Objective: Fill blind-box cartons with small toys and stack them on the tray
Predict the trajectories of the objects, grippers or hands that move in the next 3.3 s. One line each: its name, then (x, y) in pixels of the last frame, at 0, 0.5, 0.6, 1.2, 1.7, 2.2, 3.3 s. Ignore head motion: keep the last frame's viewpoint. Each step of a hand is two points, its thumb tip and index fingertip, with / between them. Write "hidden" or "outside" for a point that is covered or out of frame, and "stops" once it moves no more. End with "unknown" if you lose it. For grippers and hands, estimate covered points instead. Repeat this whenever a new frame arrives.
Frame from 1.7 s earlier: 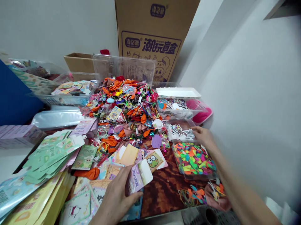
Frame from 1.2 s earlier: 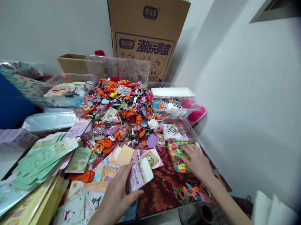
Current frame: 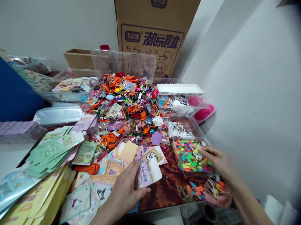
purple blind-box carton: (147, 173) (153, 172) (153, 171) (148, 171) (146, 168) (148, 171) (141, 180)
black-and-white sticker: (203, 144) (183, 160) (172, 164) hidden hidden hidden hidden
small neon yellow balloon: hidden (185, 157) (176, 161) (152, 170) hidden hidden hidden
left hand: (145, 188)/(143, 162) (149, 188)/(148, 162) (149, 186)/(148, 162) (141, 182)/(144, 161) (143, 180)/(141, 159) (145, 185)/(143, 160) (137, 183)/(134, 160)
right hand: (196, 149)/(199, 152) (186, 155)/(190, 161) (176, 159)/(181, 165) (152, 166)/(152, 171) (167, 158)/(165, 161) (186, 148)/(188, 153) (149, 167)/(150, 160)

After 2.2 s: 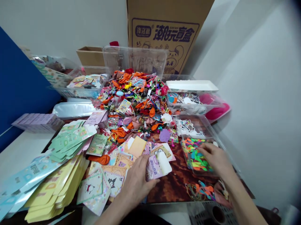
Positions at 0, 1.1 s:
purple blind-box carton: (156, 166) (150, 173)
left hand: (154, 179)/(151, 156) (146, 176)/(143, 154)
right hand: (196, 146)/(198, 151) (158, 161)/(159, 155)

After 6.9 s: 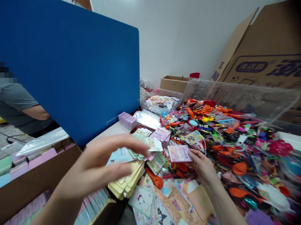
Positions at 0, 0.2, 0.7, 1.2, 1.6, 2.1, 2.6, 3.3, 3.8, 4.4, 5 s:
purple blind-box carton: (179, 154) (171, 137) (168, 136) stops
green blind-box carton: (150, 144) (151, 144) (151, 146) (156, 157) outside outside outside outside outside outside outside
left hand: (136, 164)/(142, 147) (152, 152)/(152, 132) (150, 154)/(151, 136) (153, 157)/(152, 160) outside outside outside/(195, 201) outside outside/(198, 203) outside/(205, 214) outside/(203, 213)
right hand: (185, 150)/(188, 150) (178, 133)/(178, 135) (171, 152)/(169, 151) (171, 164)/(170, 154) (187, 212)/(188, 221) outside/(204, 218) outside/(220, 222) outside outside outside outside

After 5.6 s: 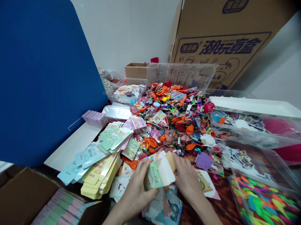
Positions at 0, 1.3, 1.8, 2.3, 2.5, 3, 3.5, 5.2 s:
green blind-box carton: (157, 174) (157, 181) (144, 187) (143, 180) (139, 181) (138, 177) (157, 172) (167, 174)
pale orange card: (171, 161) hidden (143, 185) hidden hidden hidden hidden (172, 174)
yellow elastic band: hidden hidden hidden (169, 146) (161, 149) (162, 153) (175, 170) hidden
left hand: (152, 190)/(153, 160) (150, 199)/(153, 168) (144, 198)/(144, 169) (139, 201)/(140, 170) (134, 201)/(137, 168) (133, 196)/(134, 166) (151, 184)/(156, 160) (160, 182)/(162, 159)
right hand: (175, 168)/(172, 153) (174, 168)/(172, 174) (147, 145)/(146, 148) (169, 138)/(166, 141) (152, 147)/(152, 150) (157, 152)/(158, 155) (169, 168)/(167, 168) (265, 174)/(255, 172)

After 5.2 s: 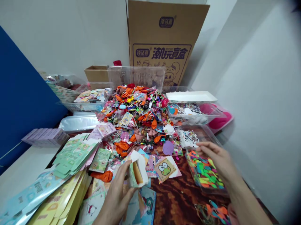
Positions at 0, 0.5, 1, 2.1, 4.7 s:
green blind-box carton: (136, 174) (138, 178) (139, 183) (145, 185) (146, 177)
pale orange card: (138, 173) (138, 177) (140, 181) (147, 184) hidden
left hand: (131, 185)/(130, 162) (134, 191)/(134, 164) (128, 192)/(134, 167) (139, 197)/(142, 170) (145, 197)/(138, 168)

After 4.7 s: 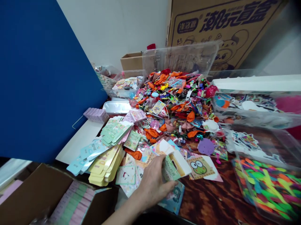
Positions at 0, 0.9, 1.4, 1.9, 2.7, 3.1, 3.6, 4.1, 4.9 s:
green blind-box carton: (174, 167) (168, 163) (172, 173) (173, 185) (170, 187) (153, 166) (132, 144) stops
green blind-box carton: (119, 132) (119, 132) (119, 132) (119, 132) (119, 132) (119, 132) (120, 129) (141, 140) (168, 192)
left hand: (174, 184)/(168, 157) (171, 180)/(163, 150) (167, 175)/(161, 152) (169, 183)/(167, 162) (165, 182)/(164, 161) (148, 165)/(152, 148) (125, 134)/(115, 121) (140, 147)/(135, 133) (174, 217)/(182, 196)

